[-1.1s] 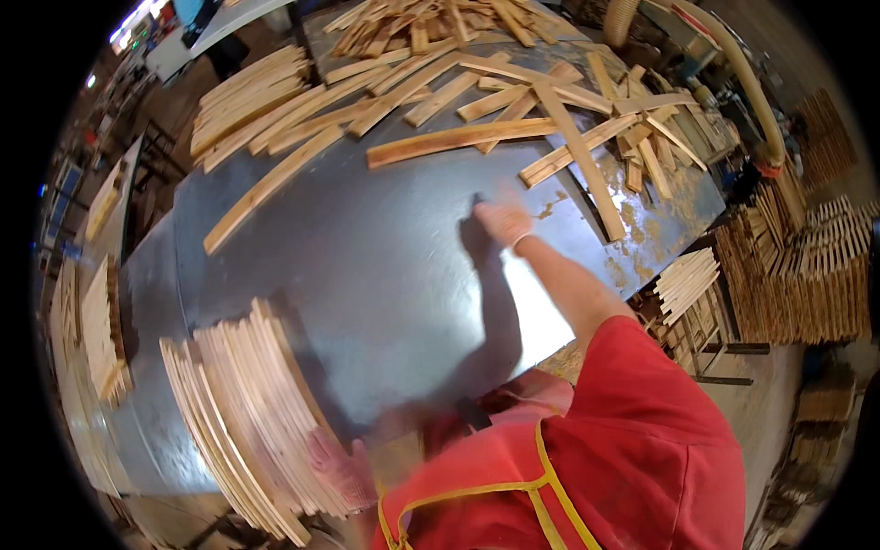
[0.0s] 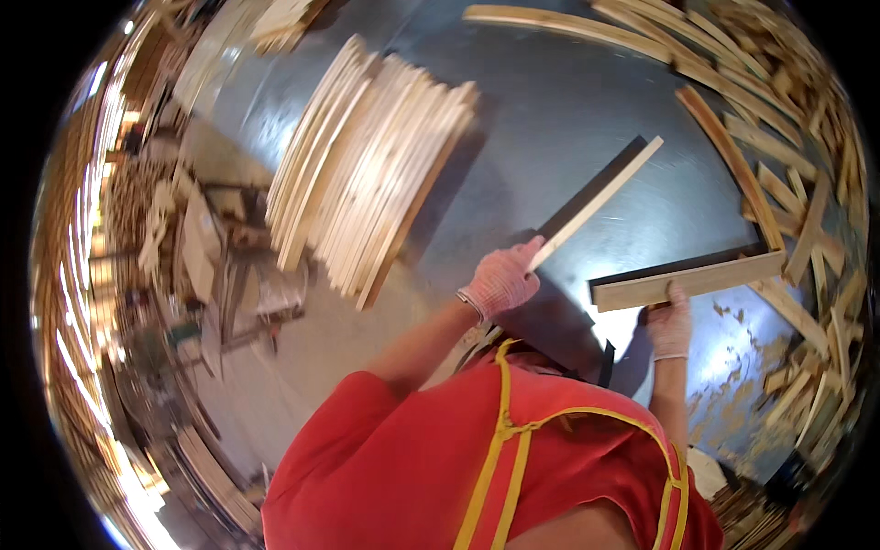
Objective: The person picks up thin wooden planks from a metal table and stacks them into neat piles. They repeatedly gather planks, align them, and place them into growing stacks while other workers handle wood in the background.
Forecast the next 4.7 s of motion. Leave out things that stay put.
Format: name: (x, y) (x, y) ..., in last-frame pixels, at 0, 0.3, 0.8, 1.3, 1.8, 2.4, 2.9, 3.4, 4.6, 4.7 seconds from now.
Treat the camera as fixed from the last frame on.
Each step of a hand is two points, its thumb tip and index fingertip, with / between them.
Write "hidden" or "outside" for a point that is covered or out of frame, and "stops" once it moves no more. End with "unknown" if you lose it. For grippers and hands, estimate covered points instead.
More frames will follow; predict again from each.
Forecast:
pale thin wooden plank: (594, 203) (429, 200) (415, 200) stops
tan wooden plank: (687, 280) (597, 253) (482, 206) (423, 205) stops
orange-brown curved plank: (736, 162) (736, 162) (736, 162) (736, 162) (659, 166) (442, 223) (443, 206) stops
light wooden plank: (808, 227) (808, 227) (808, 227) (768, 174) (664, 132) (420, 223) (432, 205) stops
brownish wooden plank: hidden hidden hidden hidden hidden hidden hidden (696, 198) (558, 268) (544, 264)
left hand: (528, 275)/(531, 238) (417, 250)/(417, 221) (463, 242)/(466, 224) (504, 271)/(501, 234) (517, 273)/(510, 234) (361, 286)/(373, 286) (375, 236)/(378, 222) (312, 240)/(290, 216) (425, 249)/(412, 217) (436, 250)/(423, 217)
right hand: (676, 283)/(679, 278) (580, 264)/(589, 254) (497, 291)/(506, 264) (716, 194)/(746, 188) (656, 189)/(682, 157) (450, 238)/(465, 211) (496, 236)/(511, 211) (702, 224)/(720, 222) (542, 272)/(547, 270) (531, 273)/(536, 271)

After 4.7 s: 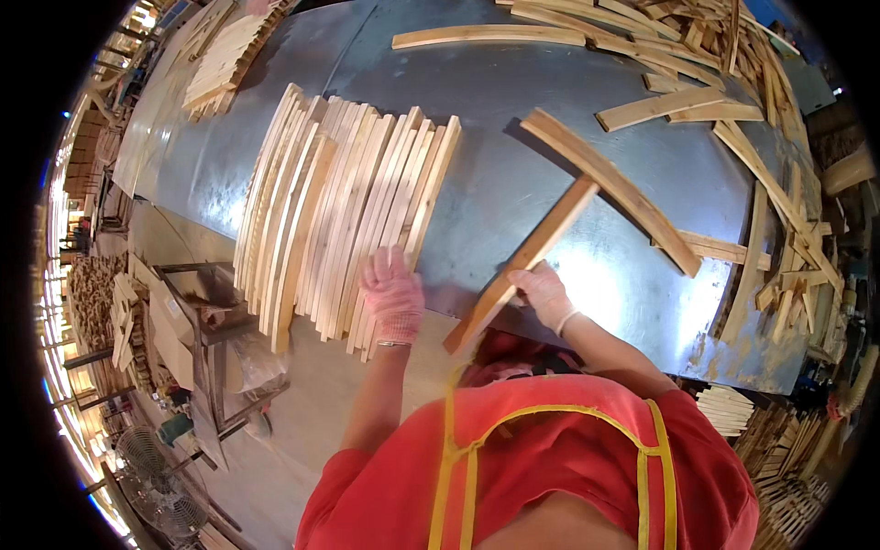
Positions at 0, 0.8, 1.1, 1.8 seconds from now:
brownish wooden plank: (524, 263) (432, 239) (440, 242) (448, 243)
golden curved wooden plank: (615, 187) (664, 177) (672, 185) (672, 185)
yellowish wooden plank: (760, 172) (760, 172) (740, 167) (472, 250)
left hand: (417, 279)/(397, 248) (443, 284)/(423, 263) (454, 284)/(421, 252) (467, 271)/(441, 243)
right hand: (515, 274)/(518, 272) (670, 216)/(681, 199) (738, 231)/(752, 226) (467, 314)/(472, 285)

